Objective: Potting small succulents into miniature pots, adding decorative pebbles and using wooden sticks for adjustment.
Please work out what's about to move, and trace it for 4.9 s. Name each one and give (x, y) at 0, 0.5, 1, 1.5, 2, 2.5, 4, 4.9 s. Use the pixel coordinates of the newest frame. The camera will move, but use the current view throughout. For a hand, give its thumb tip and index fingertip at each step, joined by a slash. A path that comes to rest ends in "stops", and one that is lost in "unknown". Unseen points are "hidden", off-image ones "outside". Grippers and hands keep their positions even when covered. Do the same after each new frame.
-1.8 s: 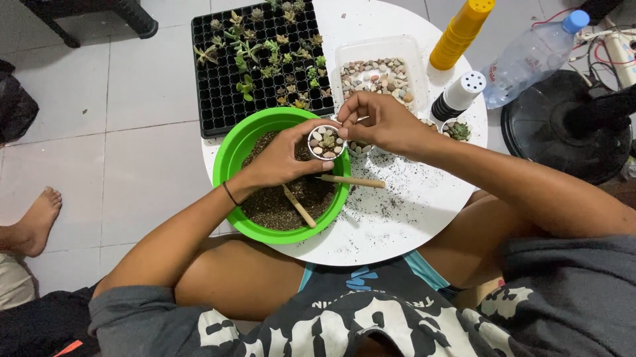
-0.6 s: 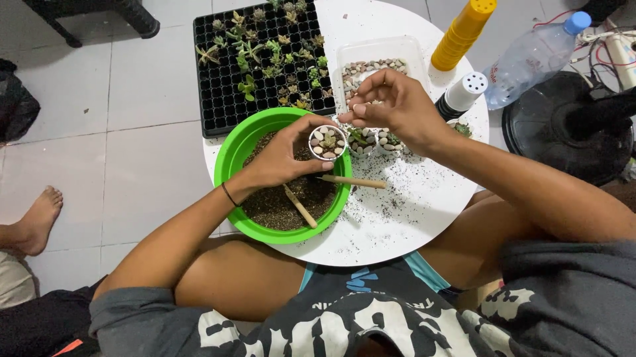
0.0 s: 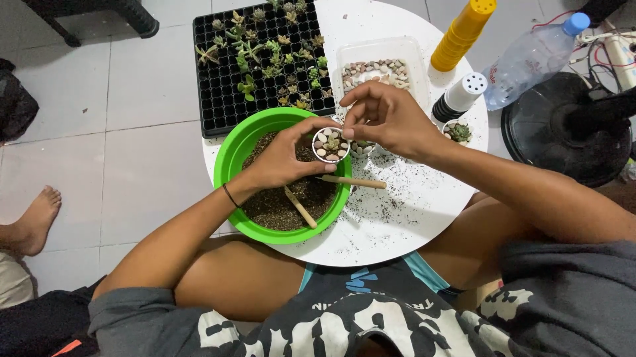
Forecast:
small white pot with succulent and pebbles: (331, 145) (328, 142) (304, 135) (306, 143) (317, 166) (321, 170) (292, 146) (302, 148)
left hand: (331, 168)/(337, 122) (329, 166)/(334, 118) (314, 160)/(313, 118) (319, 169)/(313, 123) (331, 196)/(317, 147) (332, 195)/(325, 147) (304, 169)/(293, 123) (310, 173)/(305, 127)
right hand: (347, 136)/(340, 104) (349, 123)/(343, 103) (389, 63)/(391, 50) (374, 126)/(364, 102) (360, 208)/(340, 157) (355, 210)/(333, 167) (387, 98)/(374, 90) (380, 95)/(367, 87)

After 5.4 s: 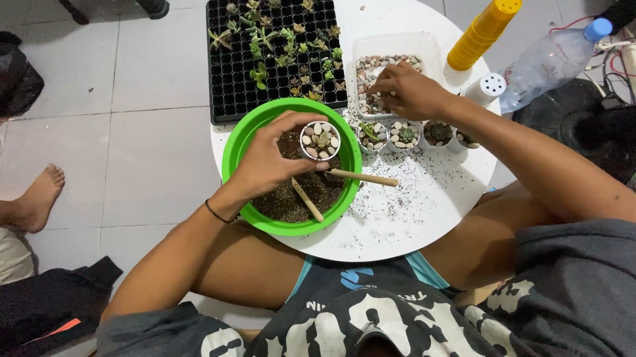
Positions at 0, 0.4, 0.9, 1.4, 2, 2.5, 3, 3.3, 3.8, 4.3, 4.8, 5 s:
small white pot with succulent and pebbles: (320, 141) (318, 141) (323, 142) (320, 142) (313, 140) (308, 138) stops
small gray pebble: hidden hidden hidden hidden (398, 99) (405, 123) (409, 121) (427, 112) (452, 116) hidden hidden hidden
left hand: (326, 168)/(324, 120) (324, 167)/(323, 120) (326, 168)/(327, 122) (325, 168)/(324, 121) (319, 167)/(317, 118) stops
right hand: (379, 103)/(368, 92) (384, 103)/(368, 96) (376, 103)/(374, 100) (375, 95)/(380, 98) (403, 107)/(390, 97) (408, 129)/(397, 116) (413, 122)/(398, 116) (428, 118)/(427, 110) (455, 122)/(449, 110) (426, 91)/(430, 83) (423, 48)/(424, 37) (424, 47)/(426, 34)

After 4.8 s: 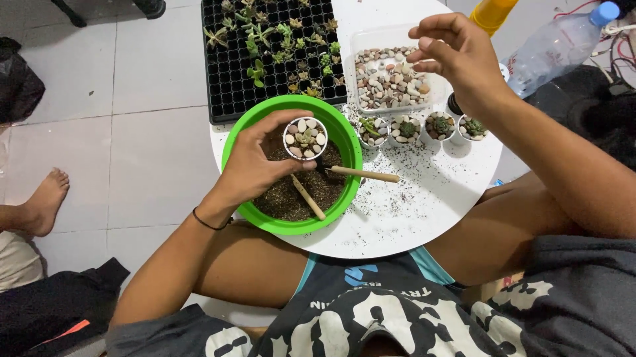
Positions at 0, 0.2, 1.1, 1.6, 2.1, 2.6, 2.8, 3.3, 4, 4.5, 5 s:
small white pot with succulent and pebbles: (305, 139) (305, 137) (302, 136) (292, 131) (291, 133) (292, 132) (290, 131) (292, 132) (319, 140) (334, 148) (337, 150)
left hand: (314, 166)/(309, 116) (313, 166)/(309, 115) (312, 163)/(306, 112) (304, 159)/(297, 109) (304, 160)/(295, 108) (304, 159)/(296, 108) (302, 159)/(295, 108) (304, 161)/(298, 110) (324, 165)/(322, 119) (331, 172)/(340, 123) (337, 176)/(343, 125)
right hand: (421, 40)/(422, 28) (422, 38)/(424, 24) (403, 90)/(401, 90) (404, 83)/(409, 90) (395, 94)/(380, 90) (394, 96)/(385, 92) (395, 86)/(393, 91) (398, 64)/(397, 64) (390, 74)/(385, 72) (356, 137)/(349, 117) (354, 140)/(349, 122)

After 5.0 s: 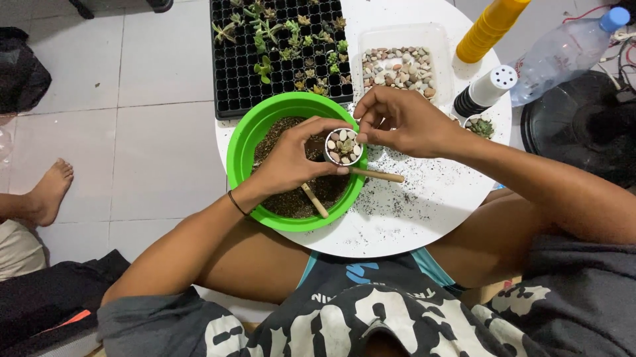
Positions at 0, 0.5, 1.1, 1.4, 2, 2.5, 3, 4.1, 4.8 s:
small white pot with succulent and pebbles: (344, 147) (338, 142) (331, 136) (326, 136) (324, 134) (321, 134) (313, 134) (312, 132) (322, 138)
small pale pebble: hidden hidden hidden hidden hidden hidden hidden (376, 125) (345, 141)
left hand: (343, 173)/(351, 122) (339, 165)/(340, 122) (341, 162)/(333, 120) (339, 161)/(335, 121) (338, 158)/(334, 116) (336, 160)/(329, 119) (331, 160)/(321, 120) (329, 158)/(318, 111) (341, 165)/(329, 119)
right hand: (361, 138)/(357, 119) (401, 62)/(401, 56) (418, 68)/(411, 61) (413, 70)/(402, 57) (394, 73)/(384, 59) (376, 61)/(378, 67) (378, 54)/(378, 60) (382, 129)/(369, 120) (350, 145)/(343, 107)

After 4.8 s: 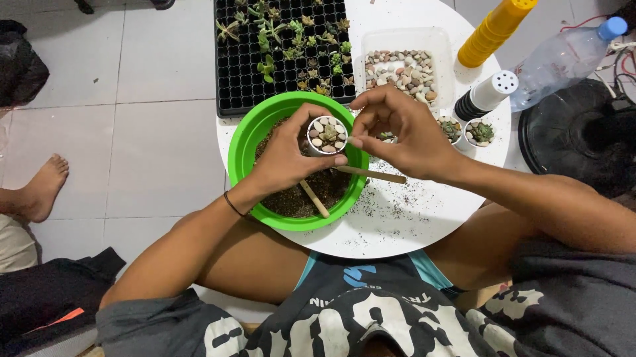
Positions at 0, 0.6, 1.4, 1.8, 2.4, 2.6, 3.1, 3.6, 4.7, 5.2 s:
small white pot with succulent and pebbles: (327, 136) (332, 138) (331, 139) (332, 139) (334, 141) (333, 140) (330, 138) (330, 139) (338, 144) (386, 114)
left hand: (345, 163)/(334, 118) (347, 165)/(338, 121) (347, 166)/(337, 121) (349, 168)/(340, 122) (349, 168)/(341, 124) (348, 169)/(339, 123) (345, 166)/(337, 120) (345, 164)/(337, 119) (349, 174)/(341, 100) (328, 157)/(322, 97)
right hand: (355, 143)/(349, 105) (357, 144)/(347, 104) (357, 141)/(347, 107) (357, 143)/(344, 107) (355, 143)/(345, 108) (358, 139)/(348, 105) (360, 145)/(349, 116) (361, 148)/(345, 117) (344, 166)/(332, 114) (389, 146)/(390, 52)

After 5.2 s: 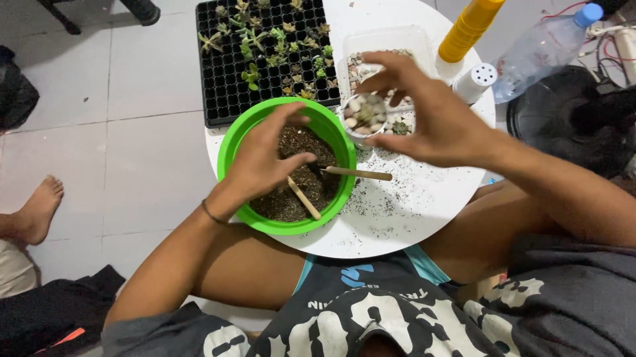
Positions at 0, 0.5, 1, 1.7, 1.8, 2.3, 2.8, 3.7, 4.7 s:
small white pot with succulent and pebbles: (364, 115) (440, 141) (508, 143) (498, 126) stops
stack of black and white mini pots: (471, 85) (471, 85) (471, 85) (471, 85) (471, 85) (471, 85) (471, 85) (469, 82) (372, 142)
left hand: (314, 160)/(304, 101) (268, 188)/(262, 131) (271, 208)/(270, 152) (273, 207)/(273, 152) (273, 207)/(273, 152) (275, 208)/(274, 156) (279, 178)/(285, 147) (299, 174)/(307, 141) (370, 182)/(375, 118)
right hand: (371, 146)/(362, 55) (449, 165)/(433, 94) (500, 167)/(501, 125) (489, 144)/(496, 113) (487, 144)/(493, 114) (489, 145)/(492, 113) (523, 140)/(543, 83) (466, 93)/(478, 45) (393, 152)/(392, 121)

